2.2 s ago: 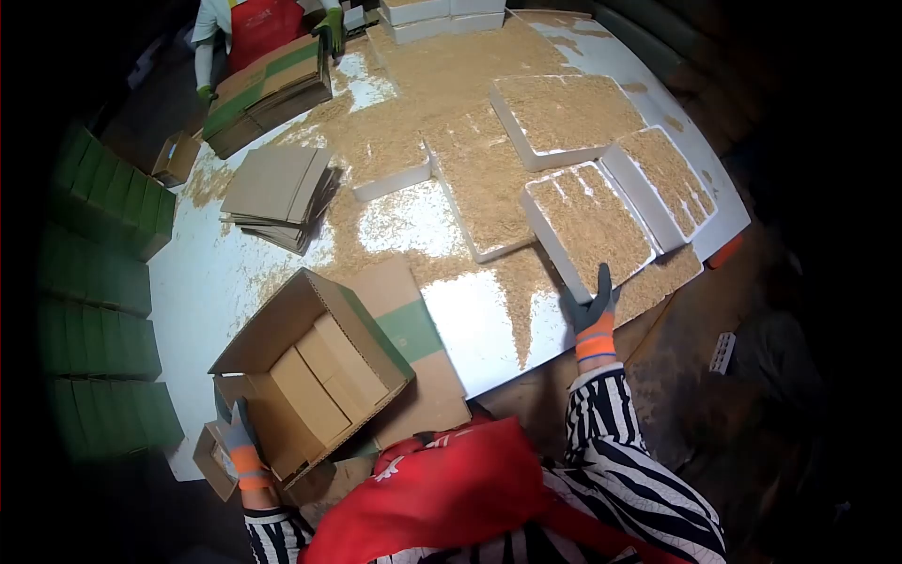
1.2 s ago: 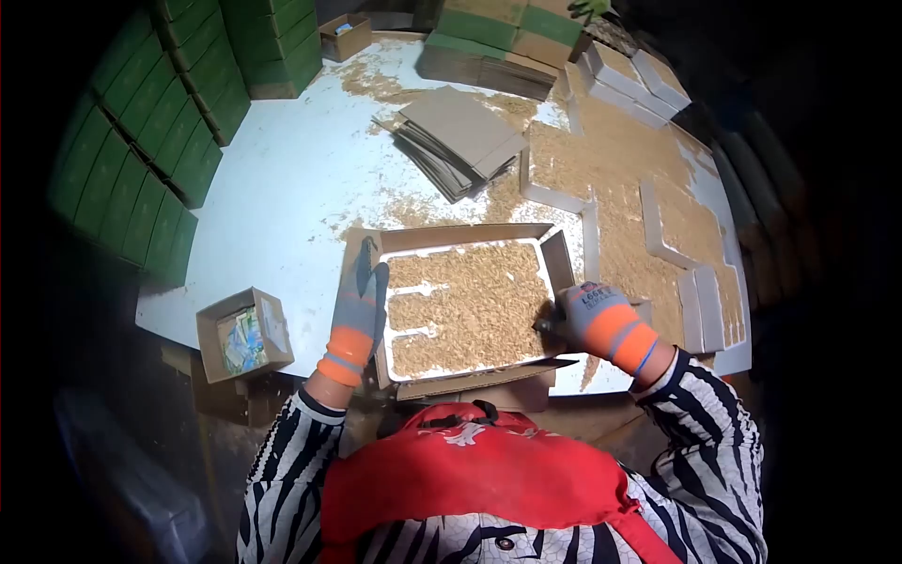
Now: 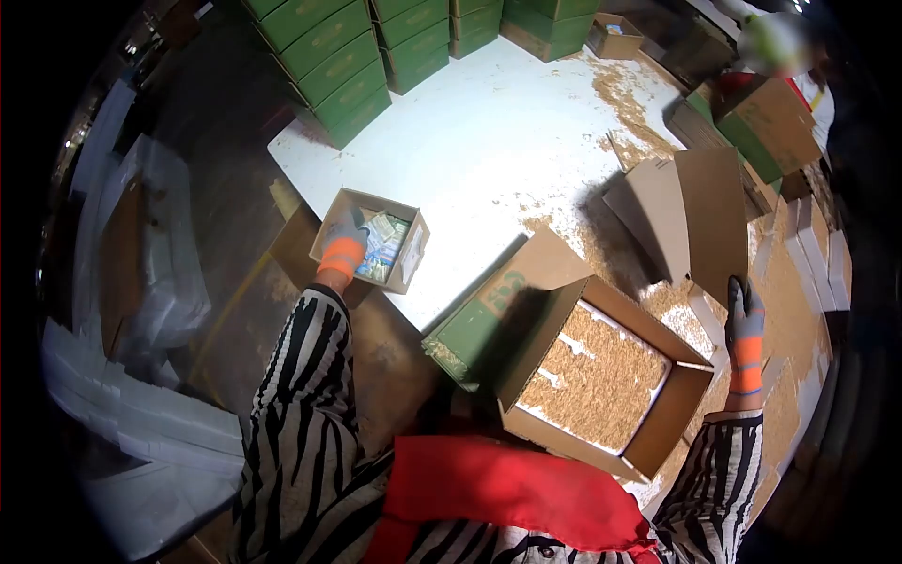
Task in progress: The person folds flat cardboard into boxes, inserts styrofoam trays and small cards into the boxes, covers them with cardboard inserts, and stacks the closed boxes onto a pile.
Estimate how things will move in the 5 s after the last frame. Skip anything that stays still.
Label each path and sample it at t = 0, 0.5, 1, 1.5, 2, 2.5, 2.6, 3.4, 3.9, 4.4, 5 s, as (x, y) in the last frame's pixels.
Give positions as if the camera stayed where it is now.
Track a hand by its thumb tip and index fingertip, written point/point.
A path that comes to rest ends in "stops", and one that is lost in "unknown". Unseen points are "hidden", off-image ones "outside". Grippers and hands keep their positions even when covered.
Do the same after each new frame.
green and brown cardboard box: (603, 378) (603, 378) (616, 395) (602, 379) (546, 123) (499, 137) stops
green and brown cardboard box: (500, 310) (500, 310) (500, 310) (500, 310) (500, 310) (500, 310) (575, 346) (704, 499) (709, 510) (577, 451) (678, 457)
flat cardboard insert: (712, 223) (638, 362) (604, 400) (606, 380) (528, 113) (495, 135) stops
left hand: (364, 229)/(355, 219) (555, 407)/(559, 387) (521, 336)/(538, 314) (558, 372)/(545, 329) (529, 310)/(499, 252) (533, 319)/(501, 260) (533, 316)/(502, 261) (590, 332)/(598, 316) (627, 324)/(623, 274) (588, 405)/(598, 365) (605, 439)/(635, 363)
right hand: (733, 287)/(734, 272) (679, 438)/(677, 409) (624, 451)/(619, 434) (628, 411)/(647, 391) (590, 166)/(598, 169) (640, 290)/(672, 284) (653, 376)/(676, 389) (694, 468)/(761, 459) (649, 525)/(678, 537) (642, 454)/(699, 426) (724, 458)/(706, 430)

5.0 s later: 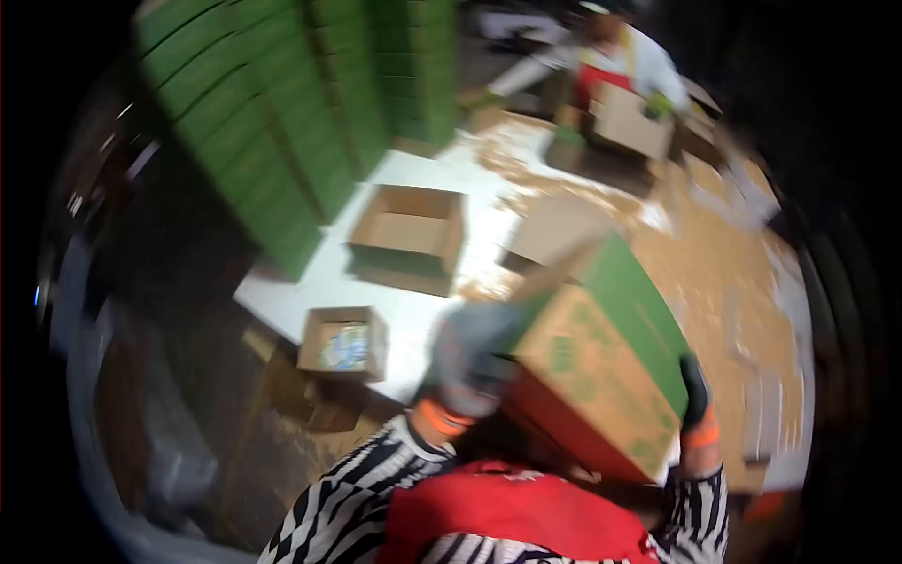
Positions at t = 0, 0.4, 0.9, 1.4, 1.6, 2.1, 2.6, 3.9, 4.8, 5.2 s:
green and brown cardboard box: (592, 360) (542, 375) (512, 374) (540, 369) (520, 364) (537, 373) (544, 373) (544, 373) (552, 371) (566, 253)
styrofoam tray filled with husks: (778, 413) (778, 413) (781, 419) (743, 382) (644, 357) (547, 372) (547, 383) hidden hidden hidden
flat cardboard insert: (561, 228) (561, 228) (561, 228) (561, 228) (561, 228) (561, 228) (552, 248) (541, 368) (537, 380) hidden
left hand: (516, 364)/(507, 307) (469, 329)/(465, 320) (452, 325)/(444, 312) (482, 321)/(480, 317) (498, 320)/(500, 318) (483, 323)/(476, 317) (344, 335)/(339, 326) (462, 361)/(458, 336) (508, 383)/(490, 357) (356, 251)/(366, 243)
right hand: (676, 363)/(649, 355) (673, 431)/(679, 413) (781, 456)/(778, 455) (761, 445)/(759, 430) (707, 426)/(716, 399) (608, 402)/(622, 370) (573, 252)/(579, 216) (578, 401)/(559, 389) (581, 386)/(598, 363) (613, 283)/(589, 276)

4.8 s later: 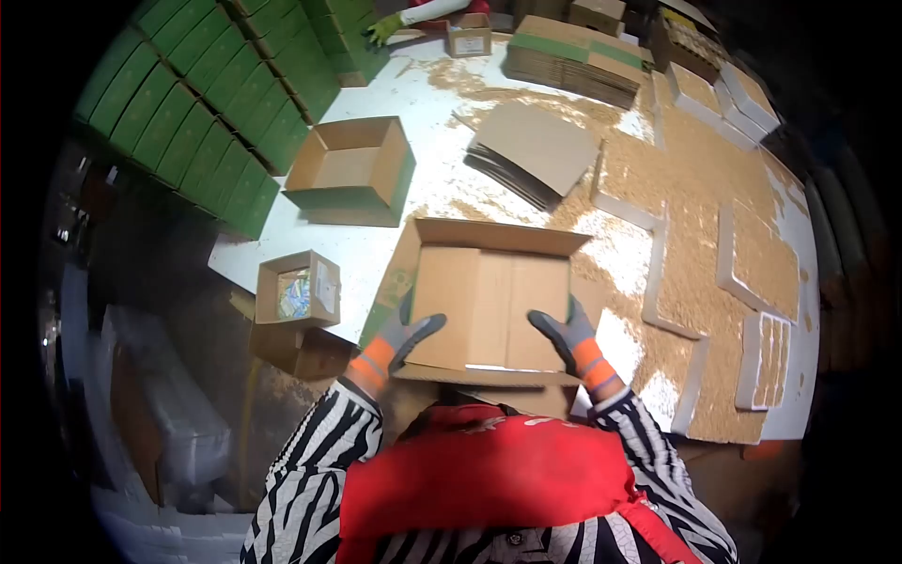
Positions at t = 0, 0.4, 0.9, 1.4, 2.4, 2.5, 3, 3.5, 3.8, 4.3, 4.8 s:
green and brown cardboard box: (352, 172) (352, 172) (373, 216) (363, 199) stops
green and brown cardboard box: (490, 303) (494, 164) (352, 147) (351, 139) stops
green and brown cardboard box: (395, 289) (395, 289) (395, 289) (450, 291) (443, 347) (421, 345) (379, 319) (410, 300) (421, 328) (466, 294) (497, 309)
left hand: (441, 319)/(426, 290) (281, 199)/(295, 188) (293, 190)/(308, 189) (381, 265)/(371, 258) (365, 263)/(375, 257) (366, 259)/(373, 253) (358, 277)/(356, 242) (424, 274)/(414, 230) (405, 269)/(359, 216) (359, 220)/(399, 228) (401, 251)/(403, 239)
right hand: (533, 318)/(557, 290) (554, 195)/(527, 188) (385, 143)/(409, 137) (574, 300)/(609, 297) (533, 362)/(536, 304) (529, 363)/(530, 311) (505, 465)/(499, 381) (491, 303)/(534, 227) (480, 367)/(495, 323) (575, 347)/(584, 307) (715, 393)/(741, 404)

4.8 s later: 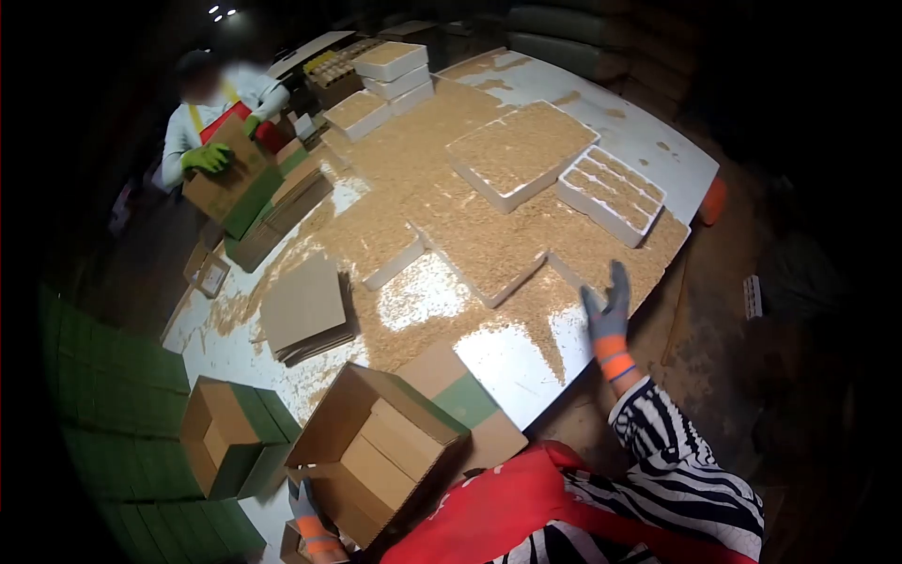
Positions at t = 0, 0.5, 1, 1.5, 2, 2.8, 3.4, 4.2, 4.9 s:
green and brown cardboard box: (378, 451) (376, 448) (370, 450) (405, 499) (377, 451) stops
styrofoam tray filled with husks: (612, 193) (607, 188) (510, 233) (351, 459) (386, 450) (386, 450) (386, 450) (386, 450) hidden
flat cardboard insert: (303, 303) (303, 303) (303, 303) (303, 303) (303, 303) (294, 271) (364, 266) (382, 458) (390, 442)
left hand: (305, 479)/(302, 468) (314, 480)/(296, 476) (310, 466)/(293, 456) (286, 483)/(298, 462) (275, 501)/(269, 484) (315, 538)/(305, 544) (300, 560)/(301, 560) (302, 529)/(283, 513) (356, 484)/(331, 473)
right hand: (584, 291)/(614, 264) (631, 211)/(627, 209) (599, 266)/(580, 252) (376, 479)/(362, 415) (344, 434)/(341, 412) (324, 278)/(320, 268) (430, 303)/(428, 279) (420, 466)/(415, 468) (409, 419)/(406, 395)

